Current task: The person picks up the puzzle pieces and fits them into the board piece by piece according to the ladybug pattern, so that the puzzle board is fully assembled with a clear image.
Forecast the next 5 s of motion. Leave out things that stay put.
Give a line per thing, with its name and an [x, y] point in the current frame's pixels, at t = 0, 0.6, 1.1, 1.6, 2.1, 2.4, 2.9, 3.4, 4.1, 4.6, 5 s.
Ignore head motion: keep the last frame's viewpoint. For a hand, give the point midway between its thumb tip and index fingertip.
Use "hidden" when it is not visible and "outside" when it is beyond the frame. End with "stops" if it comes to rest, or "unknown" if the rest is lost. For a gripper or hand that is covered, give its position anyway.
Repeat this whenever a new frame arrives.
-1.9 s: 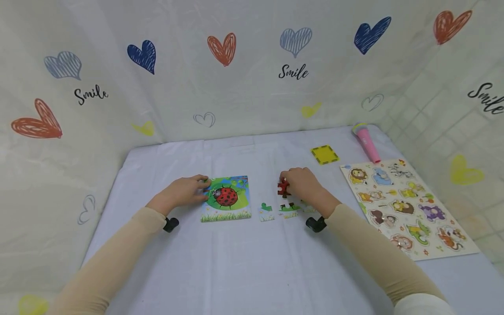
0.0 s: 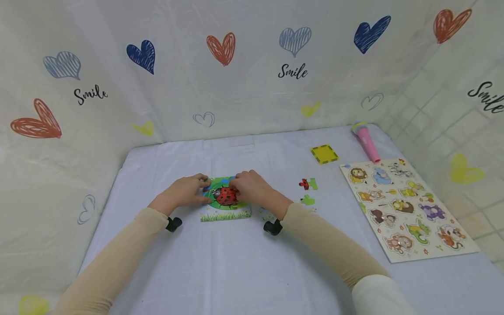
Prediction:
right hand: [242, 193] [234, 194] [233, 194] [231, 198] [233, 198] [240, 191] [267, 180] [299, 183] [317, 185] [318, 188] [309, 186]

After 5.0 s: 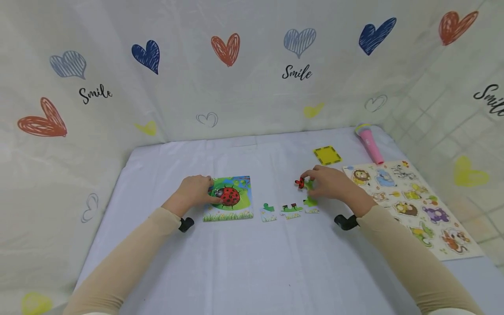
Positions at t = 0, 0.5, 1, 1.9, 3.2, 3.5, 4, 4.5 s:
red and green puzzle piece: [304, 184] [295, 183] [290, 182] [271, 186] [244, 193] stops
right hand: [312, 187] [304, 186] [299, 185] [280, 188] [252, 196] [249, 199] stops

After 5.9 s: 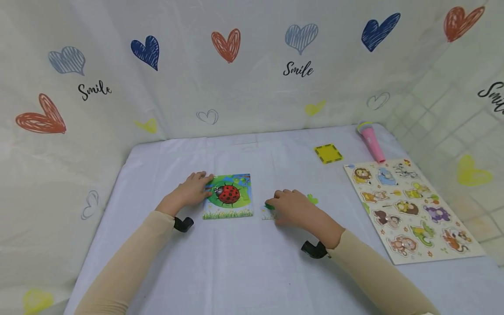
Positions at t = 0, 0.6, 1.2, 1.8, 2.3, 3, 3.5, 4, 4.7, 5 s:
white and dark green corner puzzle piece: [269, 211] [267, 211] [266, 210] [258, 208] [241, 206] [224, 205] [216, 206] [214, 205] [211, 205] [210, 206]
right hand: [279, 214] [277, 214] [274, 211] [266, 210] [250, 208] [236, 209] [229, 209] [225, 209] [219, 209] [218, 210]

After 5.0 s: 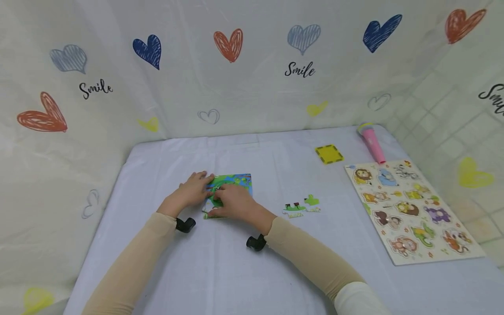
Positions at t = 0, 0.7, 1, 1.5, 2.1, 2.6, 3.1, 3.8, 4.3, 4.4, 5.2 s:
puzzle piece with ladybug legs and grass: hidden hidden hidden hidden [292, 209] [292, 209] [293, 213] [282, 211] [277, 212] [276, 212] [255, 208]
right hand: [219, 210] [217, 207] [218, 210] [224, 212] [244, 214] [289, 212] [302, 215] [295, 213] [284, 213] [285, 216] [260, 212]

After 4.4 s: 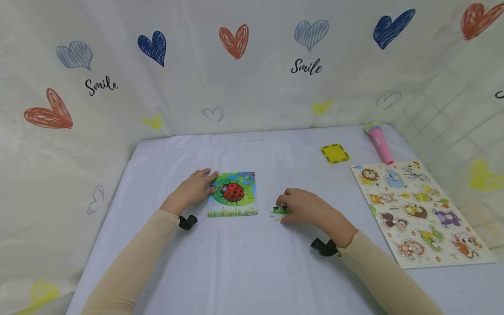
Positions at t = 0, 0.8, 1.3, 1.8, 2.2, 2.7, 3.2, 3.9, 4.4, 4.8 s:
puzzle piece with ladybug legs and grass: [280, 212] [258, 207] [235, 206] [233, 207] stops
right hand: [288, 216] [264, 211] [241, 209] [237, 210] [237, 211] [242, 211] [262, 203] [303, 202] [316, 207] [319, 207]

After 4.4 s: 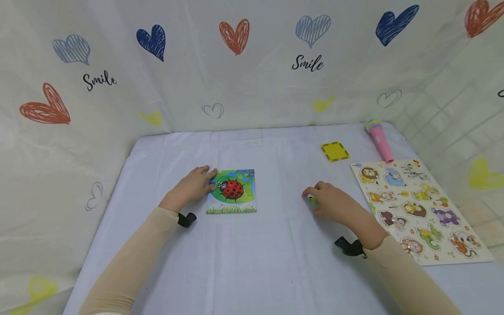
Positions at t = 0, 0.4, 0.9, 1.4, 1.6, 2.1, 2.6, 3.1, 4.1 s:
white and light green corner puzzle piece: [313, 202] [315, 201] [307, 202] [287, 201] [277, 200] [256, 200] [246, 202] stops
right hand: [316, 205] [318, 205] [312, 205] [293, 204] [285, 204] [263, 203] [252, 205] [250, 205] [256, 205]

